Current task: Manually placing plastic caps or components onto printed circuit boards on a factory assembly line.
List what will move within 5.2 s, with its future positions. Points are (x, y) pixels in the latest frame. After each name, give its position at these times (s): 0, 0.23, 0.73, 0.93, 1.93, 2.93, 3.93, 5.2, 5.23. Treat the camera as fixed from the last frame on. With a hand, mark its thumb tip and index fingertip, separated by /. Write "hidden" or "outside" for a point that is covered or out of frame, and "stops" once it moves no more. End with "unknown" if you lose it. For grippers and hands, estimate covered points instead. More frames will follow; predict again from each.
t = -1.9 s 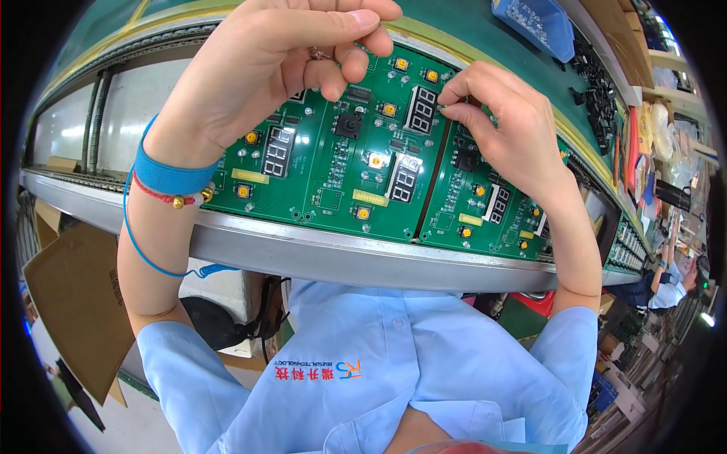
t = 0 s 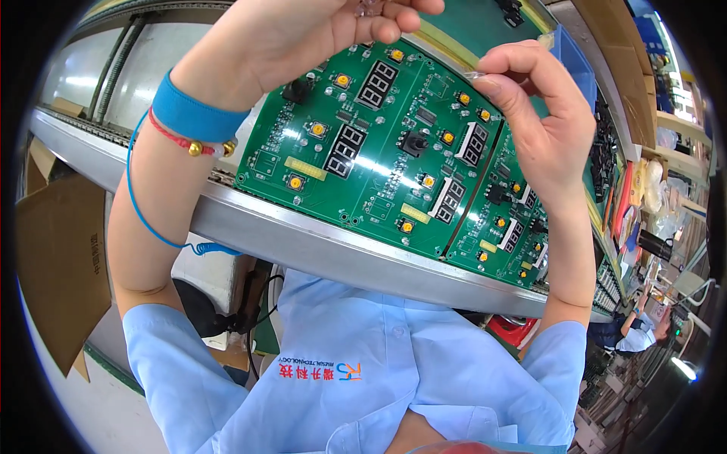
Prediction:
small clear LED: (473, 75) (418, 87) (404, 89) (403, 90) (400, 100) hidden hidden hidden hidden
left hand: outside outside outside outside outside (576, 39)/(560, 53) outside outside outside
right hand: (482, 78)/(487, 67) (426, 88)/(438, 79) (414, 88)/(424, 83) (412, 89)/(423, 82) (407, 99)/(419, 89) (587, 156)/(599, 138) (587, 141)/(591, 131) (613, 131)/(618, 125) (613, 130)/(618, 124)

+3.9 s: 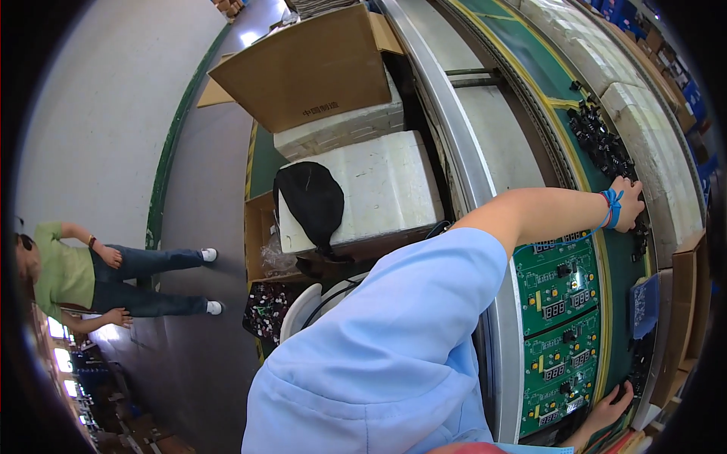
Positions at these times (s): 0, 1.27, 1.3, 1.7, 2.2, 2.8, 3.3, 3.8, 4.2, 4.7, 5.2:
black rotary switch: hidden hidden hidden hidden (606, 396) (593, 384) stops
black rotary switch: hidden hidden hidden hidden hidden hidden (615, 397) (613, 397) (601, 399) (598, 404) (546, 412)
black rotary switch: hidden hidden hidden hidden (626, 306) (620, 321) (617, 325) (606, 324) (598, 324) (593, 337) (596, 341)
left hand: (630, 225)/(633, 206) (654, 214)/(647, 206) (654, 213)/(647, 205) (623, 218)/(620, 213) (632, 290)/(628, 303) (626, 308)/(616, 319) (623, 314)/(616, 322) (600, 326)/(604, 316) (590, 321)/(598, 318) (585, 332)/(596, 331) (619, 323)/(614, 314)
right hand: (621, 386)/(629, 381) (642, 388)/(648, 387) (643, 389)/(649, 388) (618, 413)/(626, 412) (598, 393)/(606, 384) (584, 385)/(603, 372) (613, 397)/(619, 394) (609, 399)/(616, 391) (591, 398)/(601, 389) (590, 401)/(597, 392) (535, 422)/(543, 413)

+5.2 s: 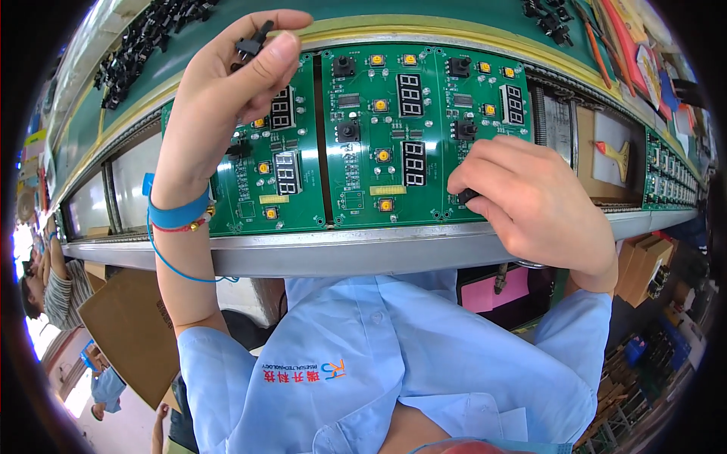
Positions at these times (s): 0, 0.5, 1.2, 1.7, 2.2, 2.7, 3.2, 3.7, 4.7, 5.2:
black rotary switch: hidden hidden hidden hidden (552, 22) hidden hidden hidden (362, 205) (361, 207)
black rotary switch: (252, 45) (249, 31) (247, 30) (238, 40) (213, 199) (230, 209) (222, 219) (242, 210) (245, 119) (256, 57)
black rotary switch: (240, 67) (237, 69) (237, 76) (221, 100) (190, 229) (202, 236) (199, 245) hidden hidden (212, 93)
left hand: (285, 36)/(304, 27) (219, 23)/(281, 13) (223, 26)/(283, 18) (205, 48)/(262, 30) (220, 213)/(220, 183) (233, 219)/(234, 192) (231, 234)/(231, 197) (249, 224)/(239, 194) (218, 62)/(224, 40) (257, 72)/(260, 44)
right hand: (488, 200)/(472, 191) (480, 206)/(465, 190) (548, 37)/(548, 15) (546, 27)/(546, 9) (545, 21)/(546, 5) (548, 21)/(549, 11) (538, 25)/(533, 12) (539, 26)/(533, 15) (388, 212)/(370, 192) (386, 212)/(383, 179)

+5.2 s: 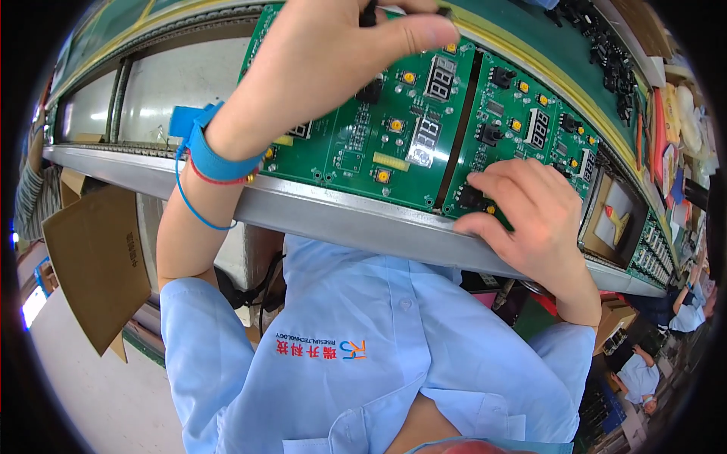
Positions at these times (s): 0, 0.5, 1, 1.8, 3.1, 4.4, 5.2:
green circuit board panel: (541, 148) (541, 148) (541, 148) (541, 148) (541, 148) (583, 182) (590, 188)
green circuit board panel: (349, 106) (349, 106) (349, 106) (349, 106) (349, 106) (421, 116) (494, 138)
black rotary switch: (469, 197) (556, 228) stops
black rotary switch: (443, 15) (482, 153) (492, 172) (490, 182) (350, 165) (501, 203) (501, 203)
black rotary switch: hidden hidden hidden hidden hidden (630, 112) (516, 87)
black rotary switch: (368, 15) (422, 128) hidden hidden hidden hidden outside
left hand: (450, 30)/(442, 5) (476, 187)/(491, 136) (480, 189)/(508, 144) (479, 197)/(507, 159) (337, 175)/(343, 147) (308, 65)/(293, 79) outside
right hand: (472, 209)/(487, 180) (508, 158)/(523, 138) (512, 169)/(524, 158) (521, 181)/(525, 174) (619, 105)/(627, 97) (624, 115)/(626, 99) (520, 95)/(526, 83)

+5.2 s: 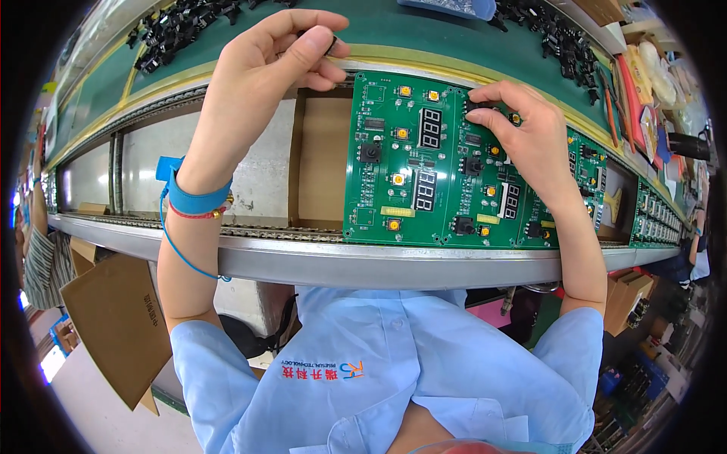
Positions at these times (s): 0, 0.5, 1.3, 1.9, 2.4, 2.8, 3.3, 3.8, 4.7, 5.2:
green circuit board panel: (567, 184) (567, 184) (567, 184) (567, 184) (567, 184) (580, 191) (625, 212) (626, 214) (651, 217) hidden
green circuit board panel: (452, 162) (452, 162) (452, 162) (452, 162) (452, 162) (469, 168) (554, 187) (578, 191) (628, 200) hidden
black rotary switch: (324, 42) (339, 52) (375, 89) (388, 91) (388, 91) (388, 91) (388, 91) (388, 91) hidden hidden
left hand: (322, 30)/(342, 23) (350, 68)/(364, 50) (368, 99)/(377, 76) (368, 83)/(377, 51) (370, 87)/(376, 59) (355, 81)/(367, 55) (360, 106)/(376, 83) (362, 120)/(379, 101) (368, 135)/(383, 120) (410, 156)/(417, 140)
right hand: (478, 114)/(481, 100) (528, 72)/(528, 50) (559, 74)/(550, 63) (409, 229)/(383, 208) (393, 230)/(361, 203) (375, 268)/(349, 241) (460, 244)/(468, 243) (508, 231)/(511, 229) (599, 225)/(598, 222) (539, 129)/(541, 117)

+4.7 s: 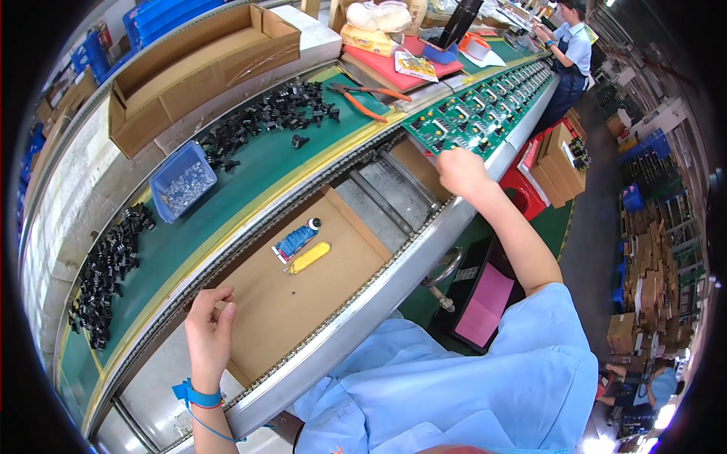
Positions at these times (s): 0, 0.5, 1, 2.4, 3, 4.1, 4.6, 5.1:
green circuit board panel: hidden hidden (126, 442) (169, 394) (268, 298) (273, 294) stops
green circuit board panel: hidden hidden hidden (138, 444) (178, 378) (193, 351) stops
small clear LED: hidden hidden hidden hidden hidden (297, 205) (301, 218) (301, 228)
left hand: (232, 309)/(230, 294) (258, 301)/(255, 288) (162, 312)/(151, 301) (160, 437)/(150, 446) (245, 399)/(211, 382) (180, 173)/(180, 163) (154, 167)/(161, 160) (231, 257)/(252, 244)
right hand: (448, 174)/(447, 173) (306, 202)/(300, 194) (238, 175)/(214, 158) (219, 164)/(196, 165) (189, 182)/(188, 183) (300, 201)/(296, 204) (305, 215)/(298, 216) (305, 220)/(303, 219)

